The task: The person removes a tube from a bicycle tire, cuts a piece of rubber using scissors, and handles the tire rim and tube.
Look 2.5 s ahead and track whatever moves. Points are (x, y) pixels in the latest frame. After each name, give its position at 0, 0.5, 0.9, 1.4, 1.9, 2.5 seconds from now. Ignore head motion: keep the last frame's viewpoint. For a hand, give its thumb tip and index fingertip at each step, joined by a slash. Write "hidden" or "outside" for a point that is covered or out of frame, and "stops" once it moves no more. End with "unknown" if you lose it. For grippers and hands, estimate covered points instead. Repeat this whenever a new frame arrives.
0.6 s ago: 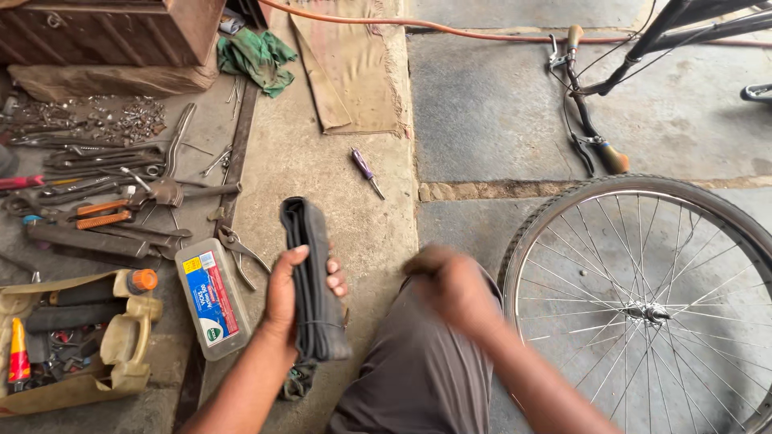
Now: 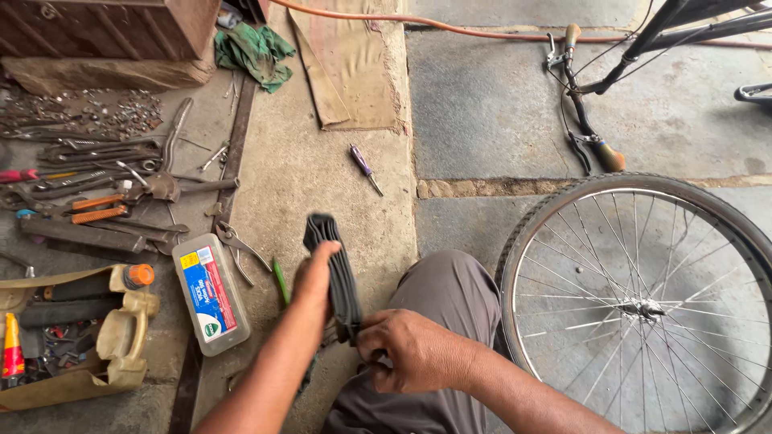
folded black inner tube: (335, 275) (304, 253) stops
small black rubber band: (353, 328) (414, 305) (375, 314) (356, 336) (363, 341) hidden
left hand: (336, 245)/(341, 260) (288, 221)/(258, 238) (373, 322)/(382, 313) (356, 347)/(359, 330) (359, 345)/(359, 333) (85, 309)/(74, 304)
right hand: (380, 374)/(383, 363) (410, 317)/(404, 305) (376, 322)/(377, 321) (363, 336)/(363, 335) (372, 335)/(367, 311) (410, 286)/(404, 277)

